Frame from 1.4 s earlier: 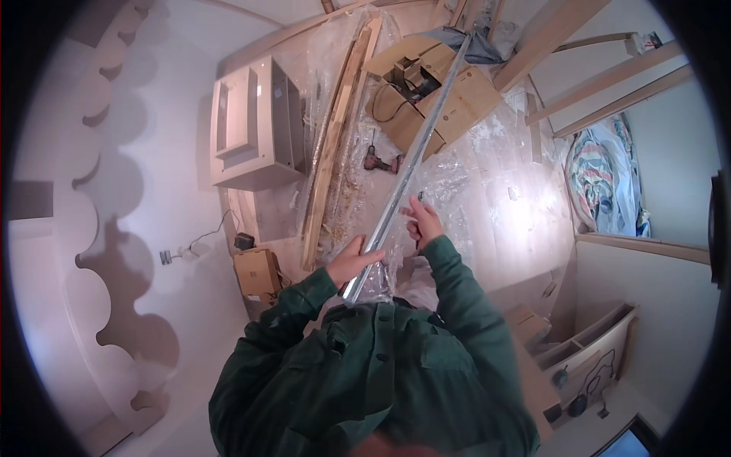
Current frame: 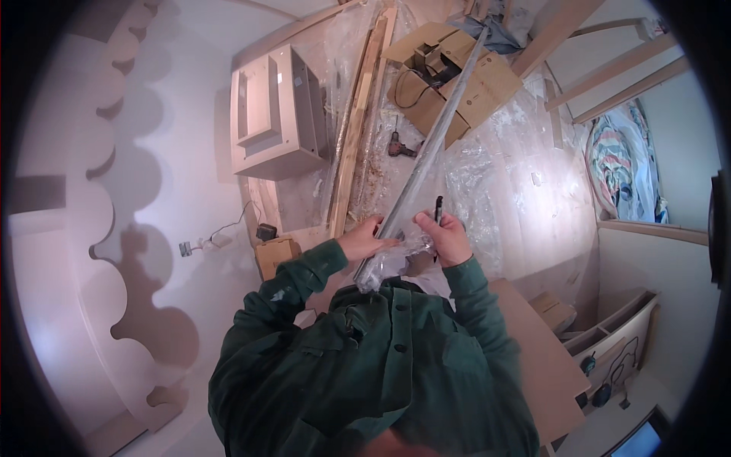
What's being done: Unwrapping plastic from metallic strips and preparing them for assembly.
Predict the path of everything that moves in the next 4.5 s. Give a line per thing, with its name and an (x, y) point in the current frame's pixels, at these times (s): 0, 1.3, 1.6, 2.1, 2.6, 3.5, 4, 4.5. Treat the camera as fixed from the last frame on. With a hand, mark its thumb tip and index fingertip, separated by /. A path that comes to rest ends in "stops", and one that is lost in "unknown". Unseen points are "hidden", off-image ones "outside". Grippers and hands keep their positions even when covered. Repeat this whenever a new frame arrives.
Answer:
long silver metal strips: (426, 158) (437, 164) (420, 132) (423, 142) (415, 134) (418, 143) (401, 129) (373, 150)
clear plastic wrap: (400, 251) (423, 264) (420, 224) (391, 240) (402, 236) (381, 226) (346, 216) (295, 268)
black pen: (437, 217) (433, 283) (456, 253) (414, 204) (460, 227) (431, 195) (414, 176) (380, 179)
left hand: (394, 234)/(391, 221) (416, 198)/(432, 207) (384, 176)/(400, 187) (385, 220)/(384, 200) (377, 213)/(377, 207) (358, 226)/(375, 225) (300, 261)/(297, 223) (237, 339)/(225, 310)
right hand: (425, 215)/(421, 217) (417, 297)/(415, 295) (444, 262)/(443, 263) (399, 198)/(399, 205) (444, 220)/(440, 220) (413, 158)/(399, 164) (419, 136)/(403, 154) (369, 143)/(371, 158)

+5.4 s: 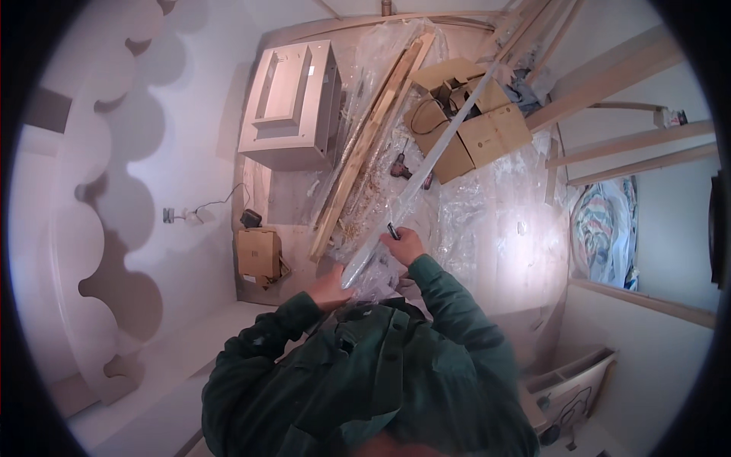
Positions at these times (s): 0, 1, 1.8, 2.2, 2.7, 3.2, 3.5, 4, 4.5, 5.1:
long silver metal strips: (419, 178) (407, 204) (398, 213) (405, 214) (413, 215) (399, 207) (397, 202) (393, 212) (388, 206) (385, 216)
clear plastic wrap: (377, 272) (371, 308) (372, 322) (395, 339) (394, 304) (383, 301) (380, 275) (380, 283) (382, 252) (320, 284)
black pen: (393, 232) (409, 291) (400, 331) (451, 348) (379, 351) (405, 339) (408, 320) (412, 287) (418, 233) (369, 256)
left hand: (356, 289)/(343, 272) (365, 277)/(362, 274) (384, 269)/(379, 270) (392, 276)/(384, 265) (396, 275)/(394, 252) (367, 266)/(371, 270) (370, 270)/(365, 250) (361, 277)/(364, 273) (349, 291)/(348, 266) (291, 368)/(287, 340)
right hand: (382, 233)/(389, 237) (395, 289)/(393, 293) (390, 330)/(393, 325) (437, 349)/(447, 335) (373, 351)/(370, 342) (399, 344)/(400, 340) (394, 284)/(392, 275) (399, 278)/(401, 282) (410, 216)/(407, 222) (357, 237)/(360, 247)

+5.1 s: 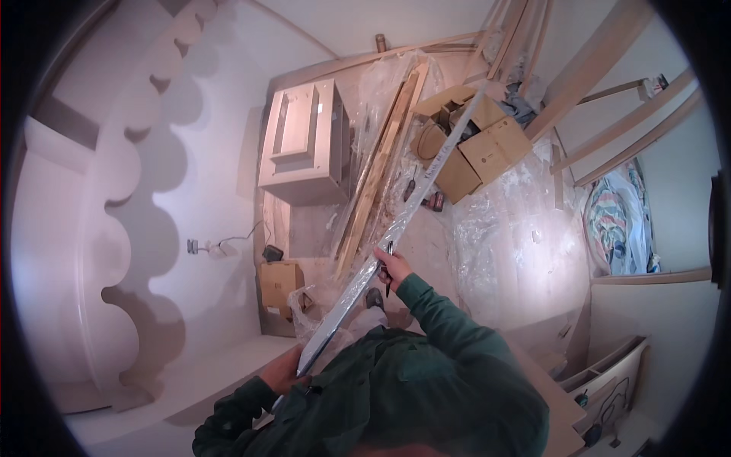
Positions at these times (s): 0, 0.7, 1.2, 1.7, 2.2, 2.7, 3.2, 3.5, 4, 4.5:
long silver metal strips: (400, 223) (414, 235) (411, 234) (401, 239) (388, 247) (377, 243) (388, 234) (407, 229) (422, 219) (426, 222)
clear plastic wrap: (343, 291) (362, 298) (390, 288) (382, 290) (381, 294) (387, 291) (406, 281) (424, 289) (444, 286) (461, 275)
black pen: (388, 265) (404, 282) (425, 298) (424, 254) (417, 291) (426, 296) (442, 308) (466, 318) (494, 320) (505, 325)
left hand: (314, 374)/(311, 347) (361, 336)/(348, 318) (353, 324)/(359, 325) (344, 321)/(354, 320) (361, 298)/(364, 297) (371, 253)/(374, 263) (372, 263)/(372, 269) (390, 272)/(386, 273) (399, 277)/(395, 275) (395, 273)/(406, 277)
right hand: (376, 247)/(380, 257) (393, 272)/(397, 287) (418, 283)/(417, 292) (416, 240)/(414, 246) (411, 264)/(408, 275) (406, 296)/(408, 301) (426, 306)/(430, 313) (450, 318)/(458, 325) (481, 319)/(482, 325) (493, 320)/(496, 326)

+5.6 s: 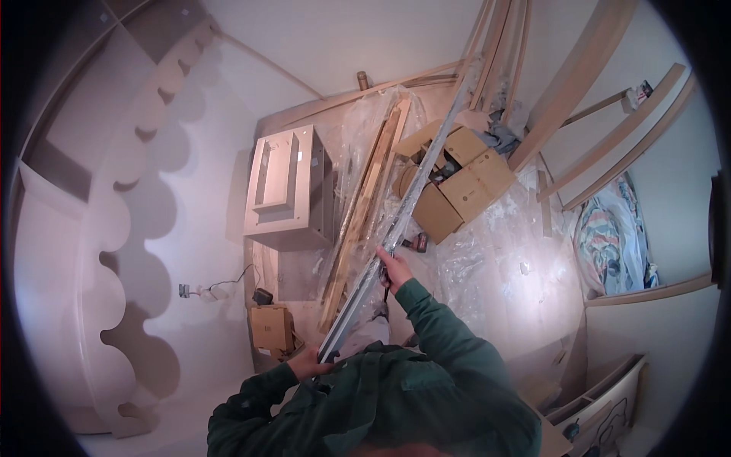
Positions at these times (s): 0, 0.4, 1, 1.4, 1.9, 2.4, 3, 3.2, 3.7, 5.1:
long silver metal strips: (404, 213) (416, 164) (403, 171) (390, 196) (370, 188) (364, 171) (350, 169) (339, 171) (326, 165) (551, 149)
clear plastic wrap: (371, 286) (365, 248) (376, 291) (369, 301) (387, 267) (404, 256) (421, 242) (422, 244) (429, 239) (534, 220)
black pen: (387, 286) (386, 248) (387, 276) (408, 286) (432, 296) (464, 289) (506, 293) (509, 295) (527, 299) (526, 239)
left hand: (333, 368)/(335, 357) (349, 290)/(348, 267) (398, 182)/(410, 183) (398, 171)/(408, 174) (375, 164)/(389, 172) (383, 180)/(382, 174) (360, 172)/(361, 172) (358, 168)/(356, 168) (339, 155)/(340, 157) (569, 161)/(561, 154)
right hand: (379, 247)/(379, 258) (367, 250)/(374, 242) (373, 282)/(379, 275) (368, 292)/(368, 274) (415, 296)/(419, 301) (453, 282)/(454, 288) (494, 284)/(492, 291) (499, 286)/(498, 292) (518, 287)/(518, 293) (517, 238)/(533, 214)

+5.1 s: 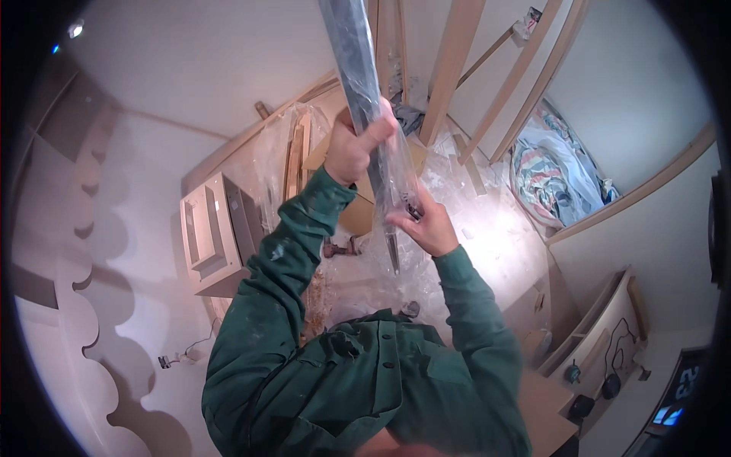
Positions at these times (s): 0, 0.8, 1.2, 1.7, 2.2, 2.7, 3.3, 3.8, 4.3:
long silver metal strips: (368, 120) (385, 93) (401, 103) (428, 120) (431, 116) (420, 98) (415, 107) (418, 105) (436, 80)
clear plastic wrap: (397, 194) (439, 194) (452, 201) (472, 215) (478, 210) (484, 206) (484, 191) (499, 195) (504, 181)
black pen: (412, 213) (492, 214) (501, 230) (532, 245) (543, 263) (555, 268) (562, 273) (574, 283) (586, 292)
left hand: (391, 122)/(387, 118) (417, 164)/(411, 136) (424, 179)/(421, 156) (447, 170)/(441, 155) (447, 156)/(443, 141) (420, 139)/(434, 134) (431, 127)/(420, 115) (433, 112)/(432, 109) (449, 115)/(439, 100)
right hand: (402, 215)/(411, 185) (479, 211)/(476, 209) (494, 221)/(490, 221) (527, 235)/(523, 234) (539, 250)/(535, 249) (553, 254)/(549, 254) (557, 260)/(554, 257) (591, 281)/(590, 276) (585, 276)/(582, 273)

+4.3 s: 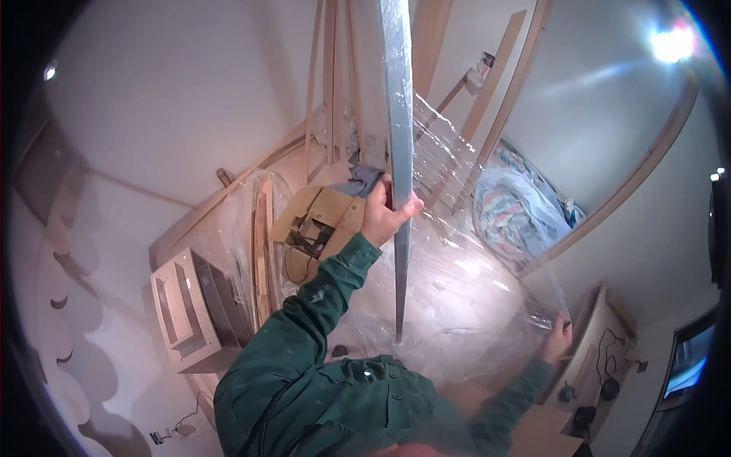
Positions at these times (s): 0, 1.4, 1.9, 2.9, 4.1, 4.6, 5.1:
long silver metal strips: (402, 166) (369, 229) (425, 136) (399, 168) (388, 236) (400, 230) (382, 181)
clear plastic wrap: (474, 251) (465, 253) (455, 189) (468, 186) (449, 243) (457, 243) (453, 201)
black pen: (564, 328) (562, 274) (476, 217) (561, 211) (566, 222) (570, 187) hidden
left hand: (418, 203)/(406, 185) outside (430, 182)/(428, 167) (415, 197)/(405, 175) (428, 124)/(412, 115) (431, 63)/(421, 55) outside
right hand: (561, 315)/(558, 312) (551, 266)/(552, 258) (458, 209)/(468, 194) (548, 186)/(541, 189) (545, 194)/(542, 192) (547, 155)/(539, 158) (519, 74)/(511, 78)

